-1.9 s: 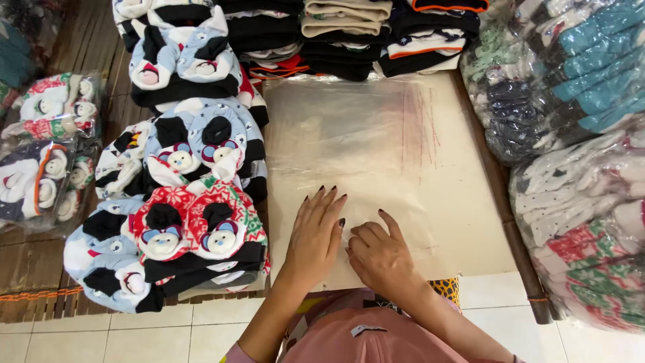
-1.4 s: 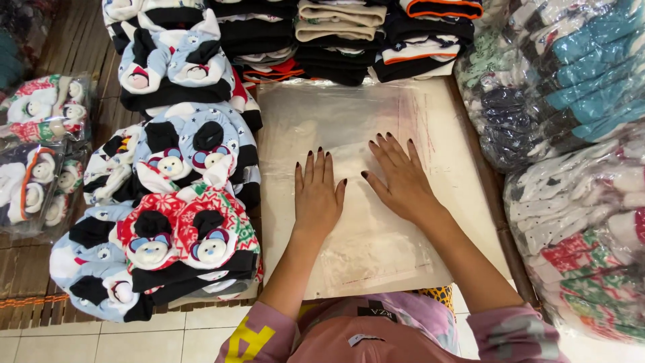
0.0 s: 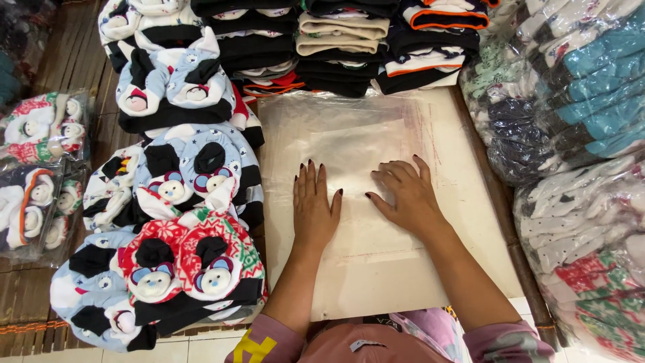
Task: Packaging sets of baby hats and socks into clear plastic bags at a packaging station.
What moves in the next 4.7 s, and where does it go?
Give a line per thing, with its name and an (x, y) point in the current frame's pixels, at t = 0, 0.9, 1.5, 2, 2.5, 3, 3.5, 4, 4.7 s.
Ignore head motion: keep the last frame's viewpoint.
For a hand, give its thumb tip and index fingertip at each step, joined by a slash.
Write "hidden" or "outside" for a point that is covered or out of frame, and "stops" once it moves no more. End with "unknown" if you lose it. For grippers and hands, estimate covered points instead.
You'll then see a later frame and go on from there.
light blue baby hat with ears and black brim: (91, 290) (91, 290) (91, 290) (91, 290) (87, 286) (96, 250) outside (204, 122) (363, 162)
light blue baby sock with snowman face: (97, 260) (97, 260) (97, 260) (97, 260) (99, 257) hidden hidden hidden (379, 163)
left hand: (341, 191)/(323, 167) (343, 191)/(335, 167) (79, 330)/(88, 292) (135, 292)/(106, 272) (140, 296)/(112, 268) (74, 286)/(75, 270) outside (204, 52)/(198, 56) (373, 190)/(378, 164)
right hand: (370, 196)/(373, 177) (372, 186)/(374, 172) (390, 176)/(385, 174) (387, 178)/(385, 175) (386, 179)/(383, 175) (387, 180)/(383, 176) (392, 180)/(386, 176) (423, 168)/(417, 160) (422, 162)/(421, 153)

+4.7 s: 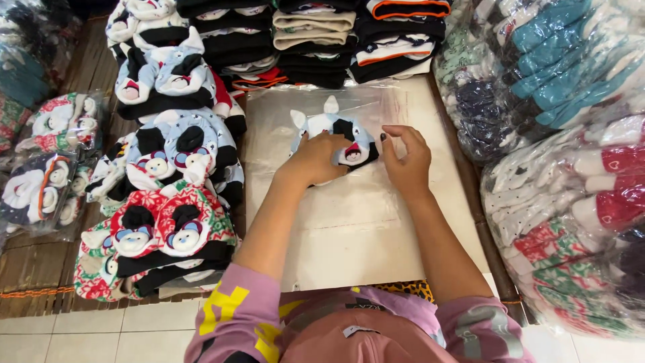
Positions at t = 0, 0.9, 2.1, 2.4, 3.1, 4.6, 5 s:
light blue baby hat with ears and black brim: (331, 139) (325, 136) (312, 121) (313, 120) (318, 128) stops
light blue baby sock with snowman face: (350, 142) (392, 125) (330, 146) (328, 150) (346, 158) stops
light blue baby sock with snowman face: hidden (314, 161) (295, 144) (298, 144) (314, 158) (384, 115) (386, 123)
left hand: (344, 168)/(350, 144) (328, 175)/(318, 149) (305, 148)/(298, 142) (306, 148)/(301, 141) (318, 164)/(312, 149) (311, 162)/(304, 142) (314, 164)/(312, 158)
right hand: (385, 138)/(383, 129) (410, 125)/(406, 132) (330, 162)/(328, 156) (322, 169)/(318, 165) (364, 154)/(372, 144) (407, 129)/(391, 131) (411, 134)/(399, 133)

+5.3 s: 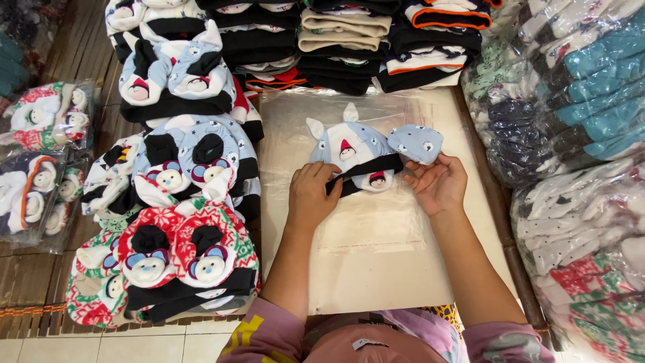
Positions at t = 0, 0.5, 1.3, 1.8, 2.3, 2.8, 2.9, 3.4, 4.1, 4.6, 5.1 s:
light blue baby sock with snowman face: (415, 143) (424, 145) (349, 174) (352, 173) (344, 195) (340, 197) (342, 197) (343, 195) (341, 199) (338, 203) (343, 201)
left hand: (340, 181)/(339, 174) (341, 179)/(337, 174) (332, 173)/(332, 170) (337, 170)/(337, 167) (340, 171)/(336, 171) (325, 169)/(329, 161) (327, 171)/(330, 161) (337, 175)/(328, 162) (316, 164)/(318, 159) (324, 168)/(319, 162) (330, 170)/(320, 161)
right hand: (442, 156)/(428, 152) (437, 148)/(433, 156) (347, 200)/(346, 188) (341, 206)/(339, 185) (343, 204)/(341, 188) (343, 202)/(337, 190) (343, 203)/(338, 191) (376, 196)/(378, 179) (348, 207)/(348, 192) (343, 208)/(341, 201) (368, 191)/(368, 178)

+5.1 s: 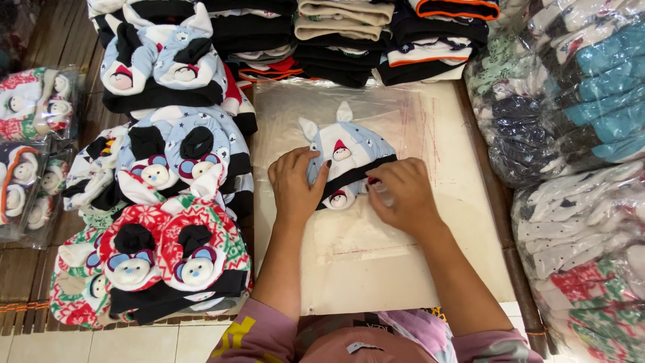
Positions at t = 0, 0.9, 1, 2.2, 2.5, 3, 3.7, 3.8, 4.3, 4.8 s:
light blue baby hat with ears and black brim: (349, 154) (350, 155) (350, 155) (353, 162) (355, 165) (354, 175) (357, 174) (358, 175) stops
light blue baby sock with snowman face: (371, 185) (378, 184) (378, 185) hidden hidden hidden hidden hidden (390, 198) (390, 198)
light blue baby sock with snowman face: (340, 199) (340, 199) (340, 199) (343, 203) (345, 206) (355, 219) (358, 218) (357, 219) (356, 220) (353, 222)
left hand: (328, 166)/(317, 156) (334, 169)/(320, 156) (335, 169)/(320, 156) (322, 164)/(315, 149) (326, 164)/(317, 148) (310, 170)/(325, 145) (333, 165)/(329, 141) (350, 179)/(346, 150) (361, 197)/(357, 161) (355, 190)/(354, 161)
right hand: (367, 188)/(367, 176) (393, 182)/(397, 171) (394, 183)/(397, 174) (364, 186)/(363, 185) (367, 189)/(366, 188) (374, 202)/(375, 197) (380, 192)/(380, 188) (389, 178)/(386, 173) (395, 178)/(407, 169) (365, 228)/(365, 216)

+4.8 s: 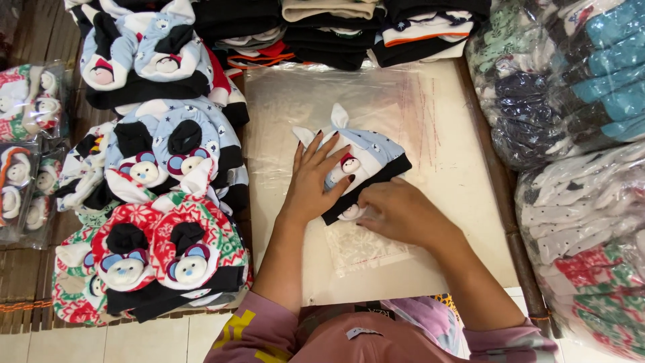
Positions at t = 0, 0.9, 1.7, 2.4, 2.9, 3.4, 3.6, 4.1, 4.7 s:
light blue baby hat with ears and black brim: (358, 166) (354, 165) (352, 167) (342, 169) (357, 164) (434, 183) (445, 205) (452, 238) (402, 280)
clear plastic bag: (368, 204) (368, 204) (368, 204) (368, 204) (368, 204) (358, 210) (359, 217) (355, 221) (358, 224)
left hand: (352, 180)/(350, 150) (313, 175)/(291, 175) (331, 188)/(308, 192) (339, 188)/(324, 182) (355, 205)/(354, 170) (358, 262)/(360, 232) (349, 240)/(352, 232) (344, 216)/(326, 217) (320, 234)/(327, 222)
right hand: (363, 219)/(363, 207) (384, 155)/(408, 147) (375, 171)/(398, 137) (341, 223)/(347, 191) (358, 208)/(369, 185) (452, 207)/(459, 195) (464, 230)/(473, 220) (481, 272)/(487, 254) (448, 300)/(434, 285)

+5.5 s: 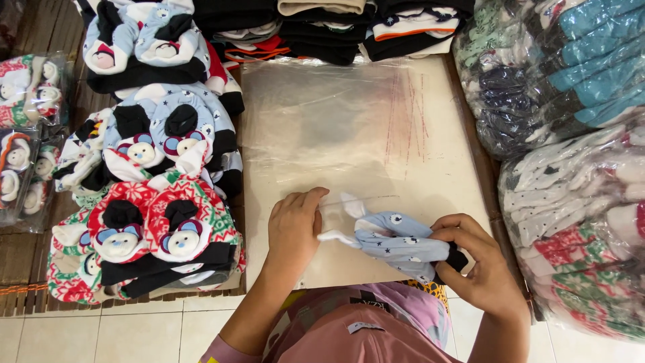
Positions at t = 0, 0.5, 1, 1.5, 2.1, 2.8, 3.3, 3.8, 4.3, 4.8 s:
light blue baby hat with ears and black brim: (401, 244) (402, 226) (395, 204) (350, 197) (365, 184) (360, 182) (354, 180) (353, 182) (358, 154) (348, 126)
light blue baby sock with snowman face: hidden hidden hidden hidden hidden (392, 213) (383, 216) (382, 214) (389, 169) (377, 116)
light blue baby sock with snowman face: hidden hidden hidden hidden (368, 230) (351, 225) (344, 224) (345, 227) (345, 180) (334, 120)
clear plastic bag: (353, 202) (358, 195) (360, 188) (353, 187) (365, 190) (363, 191) (356, 187) (355, 186) (359, 158) (353, 126)
left hand: (313, 215)/(325, 193) (320, 211)/(332, 185) (345, 211)/(354, 189) (365, 225)/(379, 202) (351, 223)/(365, 202) (328, 217)/(329, 190) (323, 225)/(312, 197) (316, 228)/(310, 204) (306, 166)/(307, 159) (294, 121)/(293, 124)
right hand: (441, 261)/(430, 243) (436, 248)/(428, 226) (419, 234)/(418, 214) (374, 237)/(376, 223) (359, 236)/(381, 203) (391, 233)/(399, 222) (403, 210)/(403, 198) (401, 210)/(402, 200) (415, 155)/(415, 150) (423, 99)/(423, 98)

